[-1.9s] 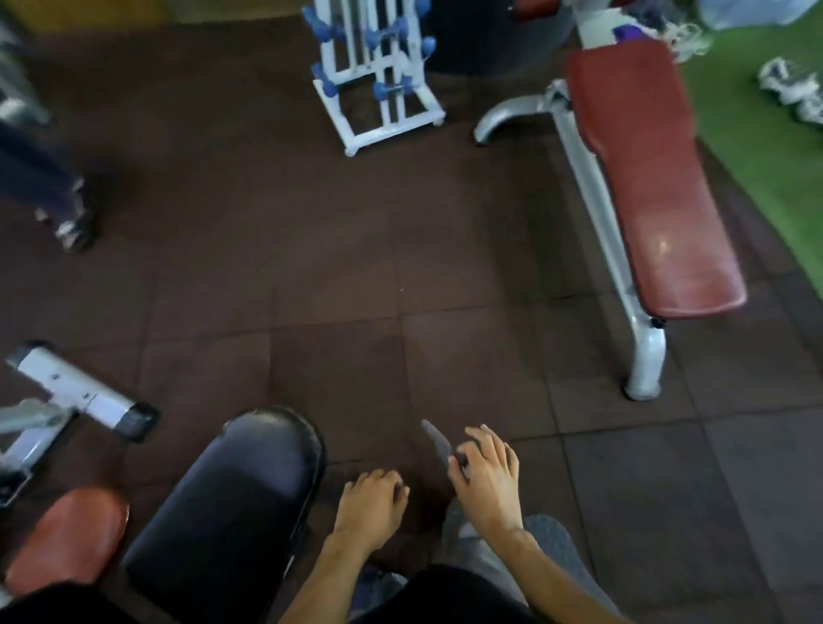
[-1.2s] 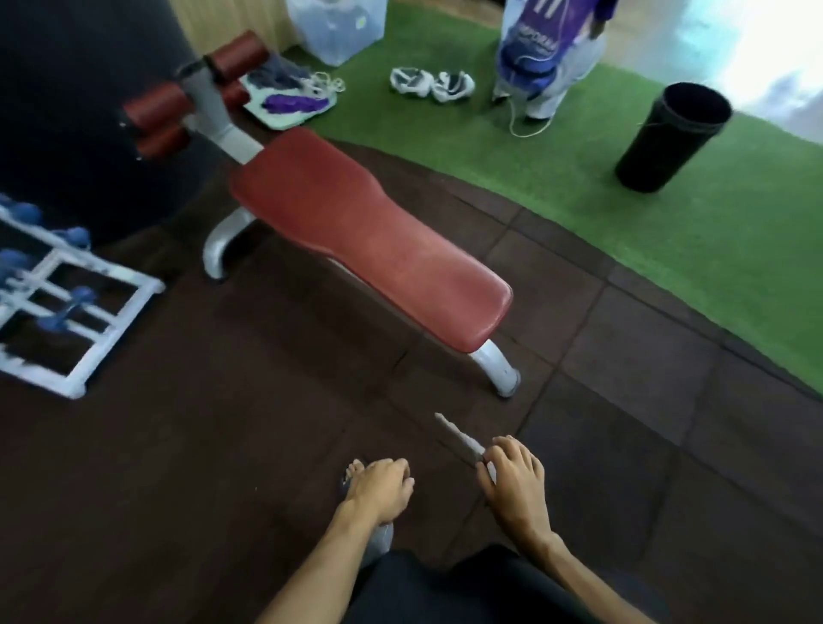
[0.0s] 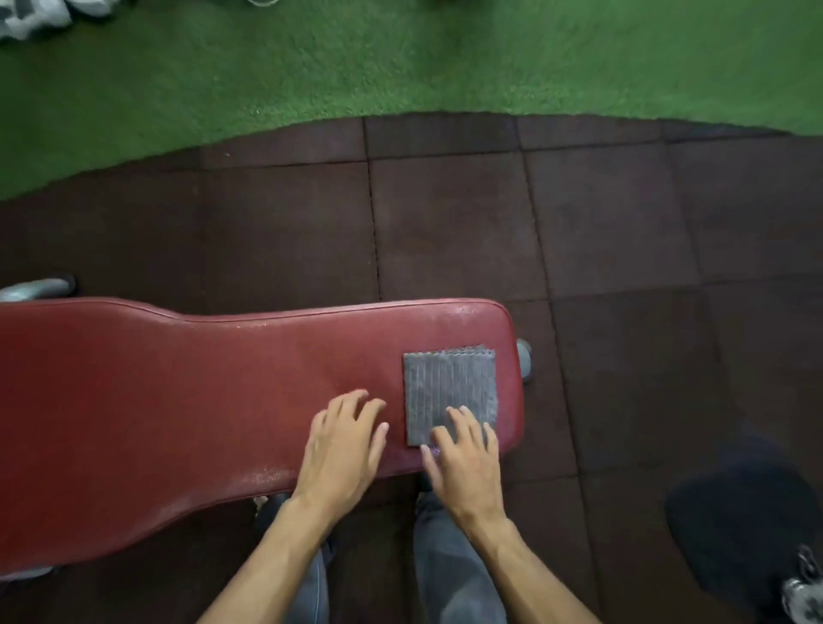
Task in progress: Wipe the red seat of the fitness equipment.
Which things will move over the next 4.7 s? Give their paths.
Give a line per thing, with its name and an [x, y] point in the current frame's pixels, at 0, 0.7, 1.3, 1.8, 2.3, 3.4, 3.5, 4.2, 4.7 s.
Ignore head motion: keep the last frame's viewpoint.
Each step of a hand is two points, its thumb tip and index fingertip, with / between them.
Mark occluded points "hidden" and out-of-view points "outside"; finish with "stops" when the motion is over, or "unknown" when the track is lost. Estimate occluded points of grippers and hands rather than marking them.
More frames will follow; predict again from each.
gray folded rag: [450, 394] [488, 378] [470, 340] [477, 358] [419, 415] [332, 357] [314, 409] [296, 449] [213, 417]
left hand: [382, 426]/[379, 408] [351, 377]/[336, 338] [346, 374]/[336, 337] [344, 373]/[337, 336] [350, 372]/[335, 338] [346, 353]/[332, 317] [329, 410]/[312, 373] [315, 452]/[299, 413] [234, 412]/[213, 373]
right hand: [426, 455]/[436, 443] [455, 352]/[481, 325] [444, 311]/[458, 285] [451, 328]/[468, 301] [452, 364]/[467, 330] [443, 361]/[467, 325] [437, 362]/[461, 327] [379, 371]/[394, 336] [365, 373]/[381, 337]

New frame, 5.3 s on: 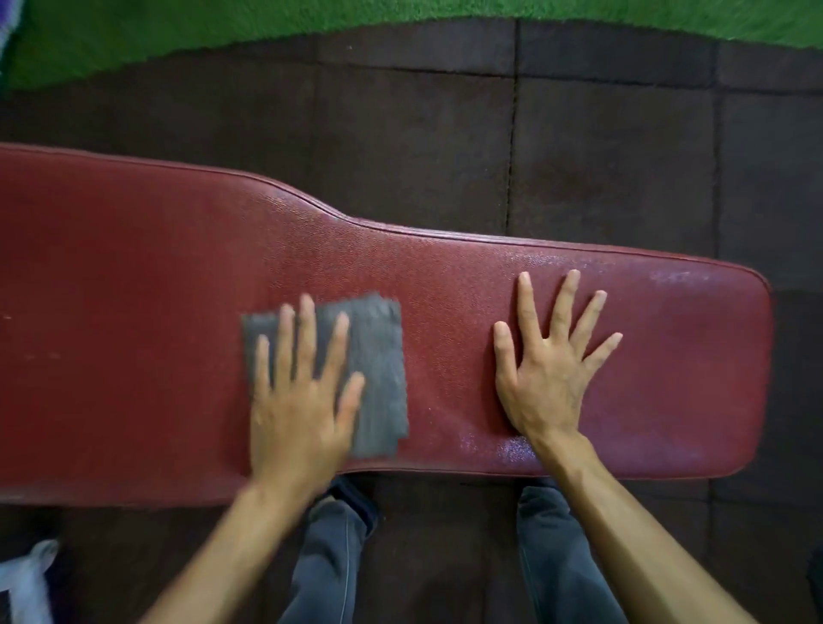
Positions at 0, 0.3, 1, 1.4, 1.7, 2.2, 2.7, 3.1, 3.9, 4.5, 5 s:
gray folded rag: [327, 380] [381, 300] [239, 257] [313, 356] [146, 304] [138, 239] [164, 258] [63, 444] [47, 284] [82, 310] [41, 431]
left hand: [356, 378]/[336, 321] [404, 289]/[405, 236] [273, 244]/[260, 187] [353, 343]/[352, 285] [184, 294]/[157, 236] [173, 229]/[163, 168] [203, 250]/[204, 192] [109, 436]/[107, 378] [98, 272]/[89, 209] [132, 304]/[134, 243] [88, 428]/[68, 375]
right hand: [502, 325]/[529, 278] [491, 320]/[509, 270] [403, 332]/[440, 282] [406, 331]/[441, 281] [399, 328]/[437, 281] [348, 313]/[384, 266] [305, 315]/[339, 267] [295, 316]/[333, 268] [210, 325]/[249, 269] [218, 331]/[262, 276] [224, 334]/[267, 278]

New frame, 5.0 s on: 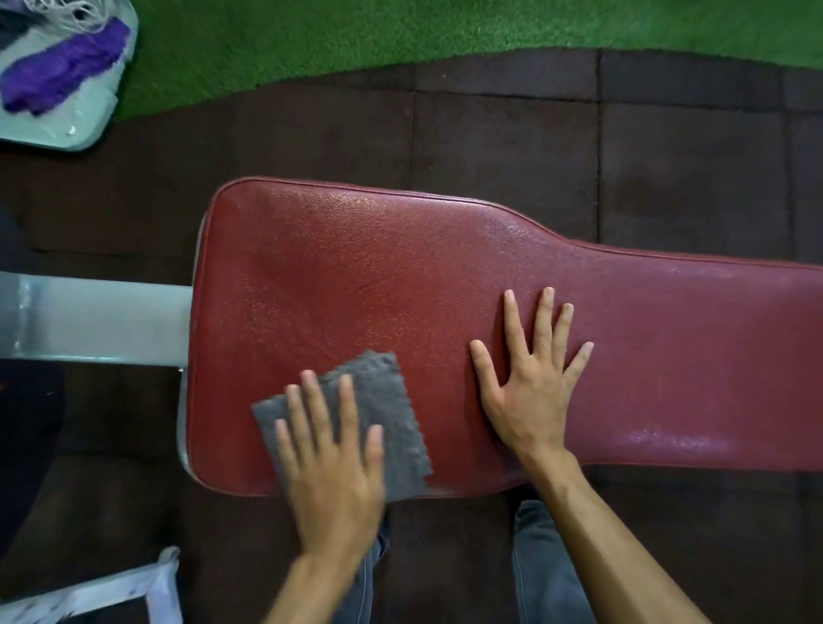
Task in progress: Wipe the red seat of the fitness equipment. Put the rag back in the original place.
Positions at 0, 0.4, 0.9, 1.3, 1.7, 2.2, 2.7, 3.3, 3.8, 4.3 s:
gray folded rag: [343, 432] [384, 417] [385, 413] [421, 472] outside outside outside outside outside outside
left hand: [371, 430]/[336, 383] [286, 471]/[255, 416] [270, 546]/[244, 483] outside/[359, 620] outside outside outside outside outside outside
right hand: [478, 345]/[515, 294] [409, 463]/[421, 407] [355, 487]/[364, 482] [457, 541]/[469, 530] outside outside outside outside outside outside

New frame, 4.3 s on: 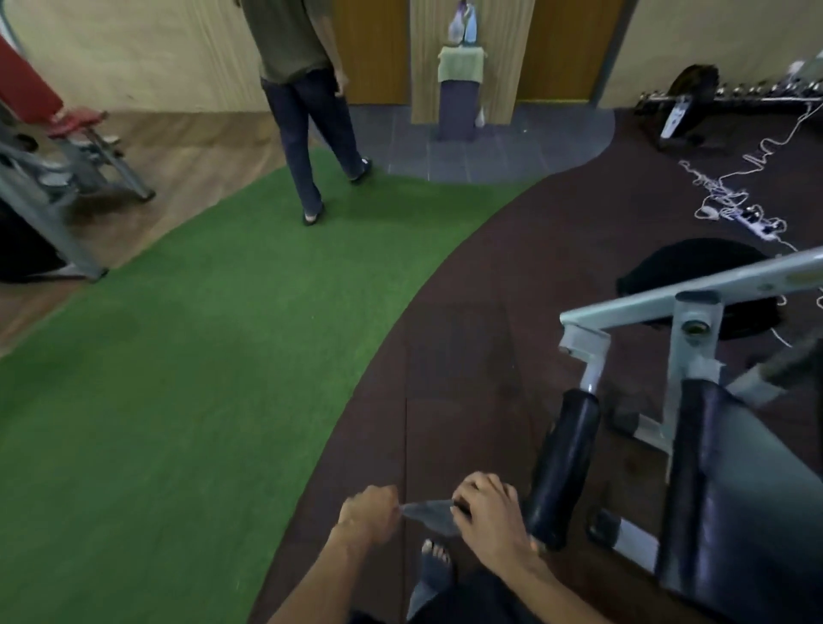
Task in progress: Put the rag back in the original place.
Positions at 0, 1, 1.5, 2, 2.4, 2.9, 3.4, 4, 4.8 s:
gray folded rag: [432, 516] [425, 178] [433, 122] [433, 81] [434, 66] [430, 39] [424, 20] outside outside
left hand: [392, 503]/[390, 503] [407, 178]/[405, 188] [418, 124]/[416, 133] [419, 81]/[417, 90] [422, 67]/[421, 74] [420, 40]/[419, 44] [416, 24]/[415, 28] outside outside
right hand: [452, 498]/[451, 494] [437, 172]/[438, 175] [442, 116]/[442, 118] [441, 78]/[442, 79] [441, 58]/[442, 61] [436, 34]/[437, 36] [428, 12]/[429, 14] outside outside

